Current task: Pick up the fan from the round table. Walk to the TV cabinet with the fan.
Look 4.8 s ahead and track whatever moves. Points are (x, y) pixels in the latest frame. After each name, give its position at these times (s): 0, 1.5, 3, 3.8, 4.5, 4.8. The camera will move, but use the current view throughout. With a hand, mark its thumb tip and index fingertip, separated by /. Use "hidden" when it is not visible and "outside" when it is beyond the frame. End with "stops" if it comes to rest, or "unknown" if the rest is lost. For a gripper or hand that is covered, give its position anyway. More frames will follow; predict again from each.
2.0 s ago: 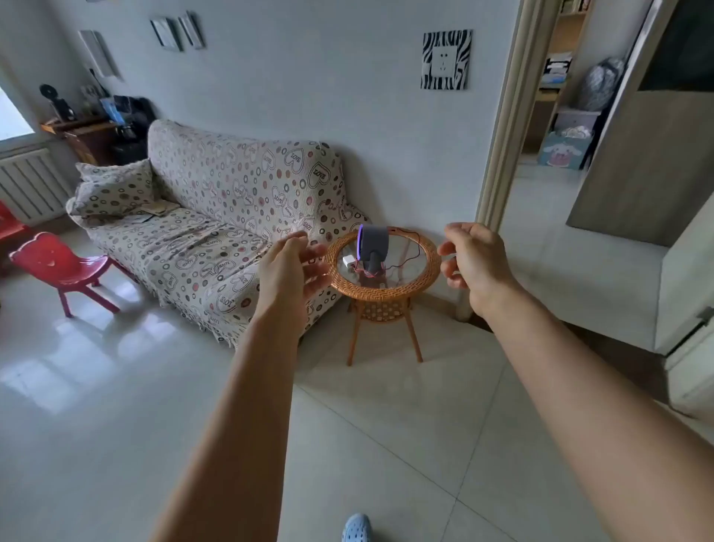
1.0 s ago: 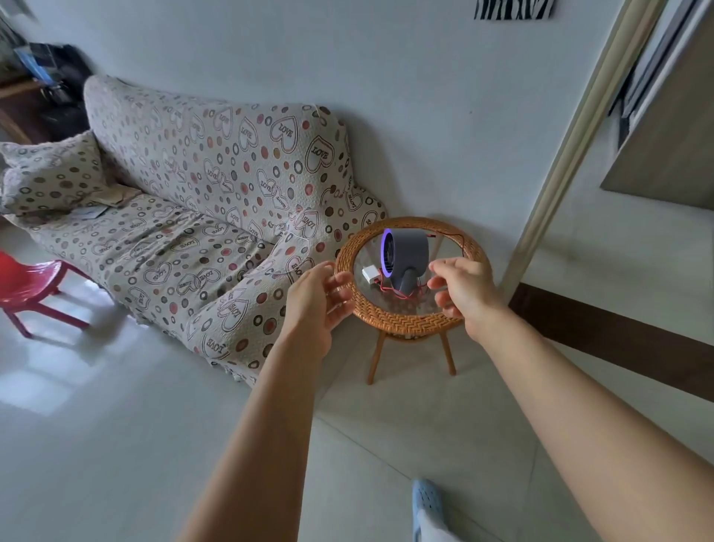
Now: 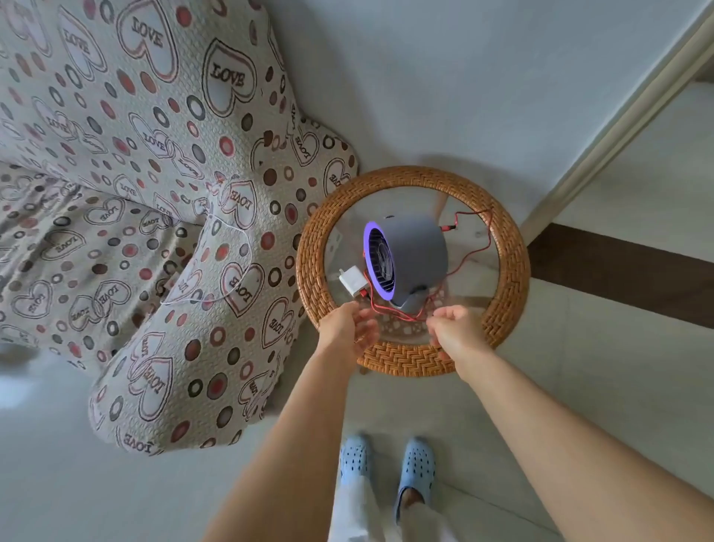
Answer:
gray desk fan with purple rim: (406, 259) (419, 243) (444, 184) outside hidden hidden
red power cord with white plug: (354, 280) (362, 268) (368, 238) (304, 164) (30, 109) outside
left hand: (359, 308)/(365, 309) (388, 288)/(389, 289) (416, 236)/(415, 231) (389, 141)/(374, 129) outside outside
right hand: (433, 322)/(431, 318) (423, 281)/(431, 278) (451, 245)/(460, 225) (461, 155)/(469, 122) outside (196, 15)/outside

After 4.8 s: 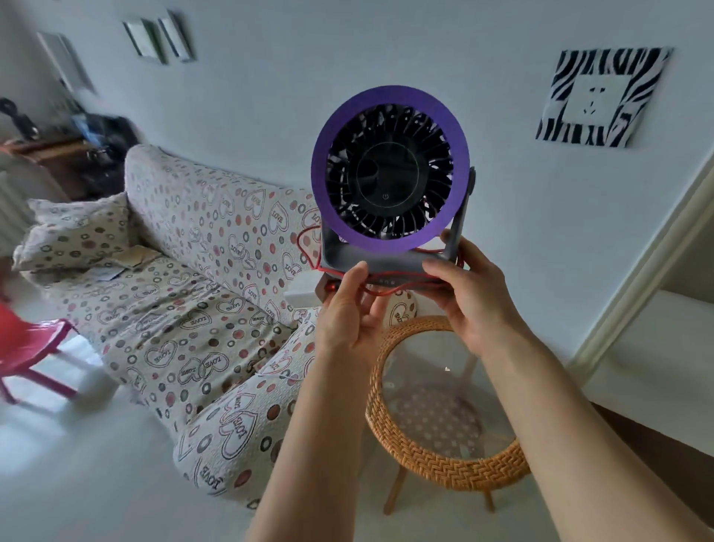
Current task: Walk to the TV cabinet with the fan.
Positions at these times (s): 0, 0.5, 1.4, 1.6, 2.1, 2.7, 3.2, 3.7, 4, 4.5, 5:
gray desk fan with purple rim: (390, 179) (146, 225) hidden hidden hidden hidden hidden hidden hidden hidden hidden
red power cord with white plug: (305, 289) (43, 429) hidden hidden hidden hidden hidden hidden hidden hidden hidden
left hand: (374, 268)/(370, 266) (155, 351)/(160, 346) unknown
right hand: (424, 263)/(428, 237) (233, 324)/(231, 291) unknown

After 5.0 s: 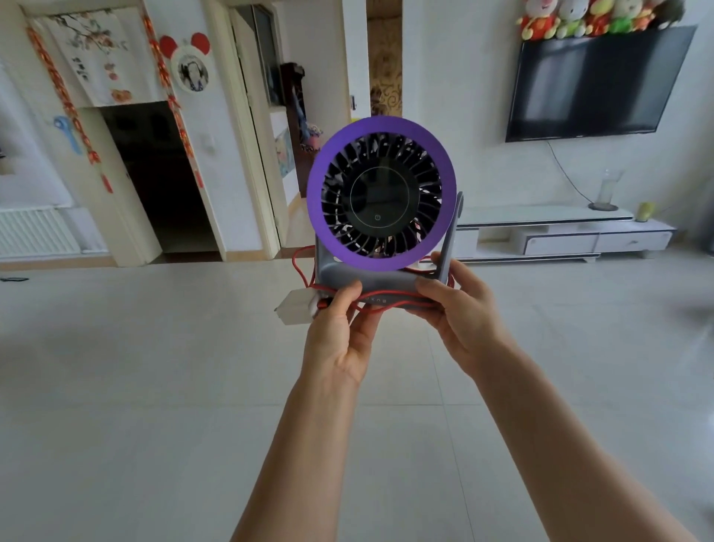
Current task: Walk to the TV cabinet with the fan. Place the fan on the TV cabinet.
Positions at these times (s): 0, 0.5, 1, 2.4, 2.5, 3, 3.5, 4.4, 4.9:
gray desk fan with purple rim: (383, 202) (386, 171) (402, 150) (411, 128) (413, 127) (419, 126) (426, 128) (443, 156) (442, 186)
red power cord with white plug: (296, 307) (335, 233) (367, 195) (390, 151) (392, 149) (400, 145) (408, 143) (429, 170) (427, 199)
left hand: (364, 285)/(354, 277) (375, 220)/(368, 216) (395, 184)/(388, 183) (406, 146)/(402, 146) (408, 145)/(405, 144) (414, 142)/(412, 142) (420, 142)/(419, 142) (440, 167)/(438, 169) (438, 195)/(436, 197)
right hand: (415, 284)/(420, 258) (405, 220)/(408, 206) (416, 185)/(416, 176) (417, 149)/(420, 145) (419, 147)/(421, 143) (424, 143)/(427, 140) (429, 144)/(432, 141) (449, 167)/(448, 165) (448, 199)/(446, 195)

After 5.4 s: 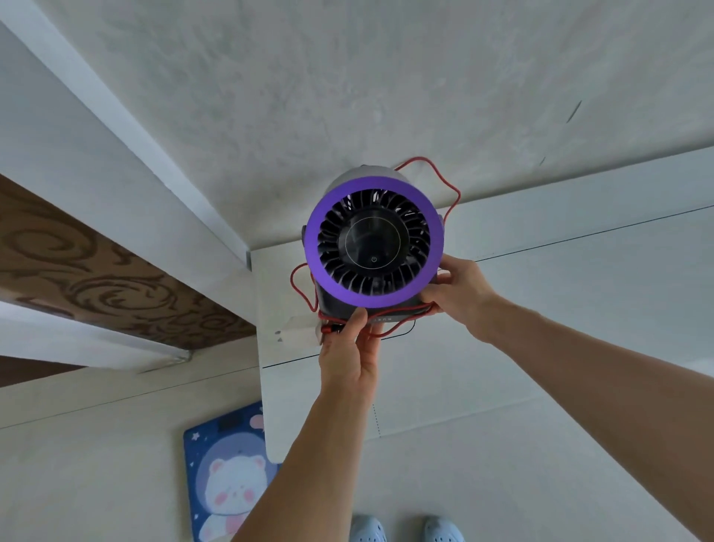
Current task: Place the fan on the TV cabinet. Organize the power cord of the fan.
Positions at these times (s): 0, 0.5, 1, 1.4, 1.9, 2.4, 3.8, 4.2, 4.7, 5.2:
gray desk fan with purple rim: (374, 239) (374, 260) (389, 281) (393, 292) (394, 294) (390, 296) (408, 307) stops
red power cord with white plug: (301, 333) (311, 352) (326, 366) (329, 372) (333, 372) (333, 372) (378, 399) (379, 395) (378, 394) (380, 399)
left hand: (371, 312)/(354, 302) (378, 329)/(365, 325) (389, 349)/(389, 352) (385, 366)/(387, 365) (347, 369)/(307, 304) (364, 356)/(339, 244) (423, 392)/(363, 268) (425, 393)/(366, 270) (420, 384)/(364, 270) (399, 355)/(348, 277)
right hand: (426, 300)/(407, 271) (423, 297)/(408, 279) (443, 303)/(434, 304) (450, 310)/(440, 308) (458, 333)/(454, 306) (375, 393)/(370, 368) (376, 421)/(395, 378) (372, 419)/(402, 369) (369, 417)/(398, 370) (369, 419)/(406, 377)

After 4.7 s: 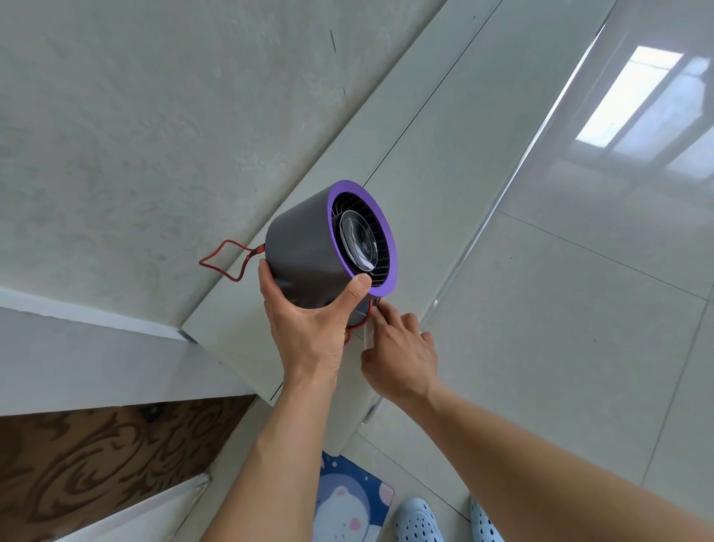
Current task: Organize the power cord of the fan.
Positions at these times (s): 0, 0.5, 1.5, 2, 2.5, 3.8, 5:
red power cord with white plug: (368, 334) (373, 336) (369, 337) (399, 324) (427, 302) (390, 132) (326, 131)
left hand: (374, 280)/(276, 247) (344, 273)/(269, 261) (367, 355)/(346, 323) (363, 337)/(379, 347) (356, 365)/(363, 359) (238, 189)/(244, 180) (287, 206)/(287, 197)
right hand: (374, 352)/(367, 305) (375, 354)/(376, 304) (361, 349)/(386, 323) (387, 340)/(410, 314) (417, 319)/(435, 279) (378, 132)/(405, 116) (319, 106)/(337, 132)

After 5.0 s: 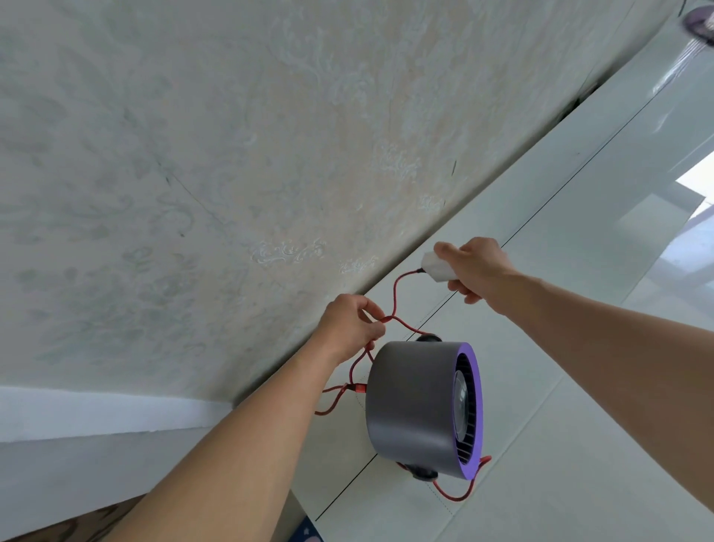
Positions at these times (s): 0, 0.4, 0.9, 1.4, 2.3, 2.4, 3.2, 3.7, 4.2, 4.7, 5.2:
red power cord with white plug: (438, 266) (422, 285) (398, 305) (396, 287) (387, 301) (384, 303) (357, 303) (334, 308) (332, 319) (310, 344) (294, 402)
left hand: (382, 326)/(382, 317) (381, 316)/(381, 313) (376, 307)/(370, 307) (384, 332)/(379, 330) (364, 287)/(370, 287) (365, 286)/(364, 284) (356, 303)/(339, 289) (341, 326)/(307, 302) (298, 439)/(316, 445) (299, 412)/(266, 367) (314, 407)/(298, 385)
right hand: (441, 246)/(449, 269) (417, 261)/(434, 281) (387, 281)/(407, 299) (388, 265)/(403, 282) (384, 288)/(387, 292) (385, 294)/(387, 300) (387, 266)/(391, 285) (335, 294)/(332, 287) (332, 308)/(330, 292) (322, 333)/(308, 317) (289, 375)/(300, 390)

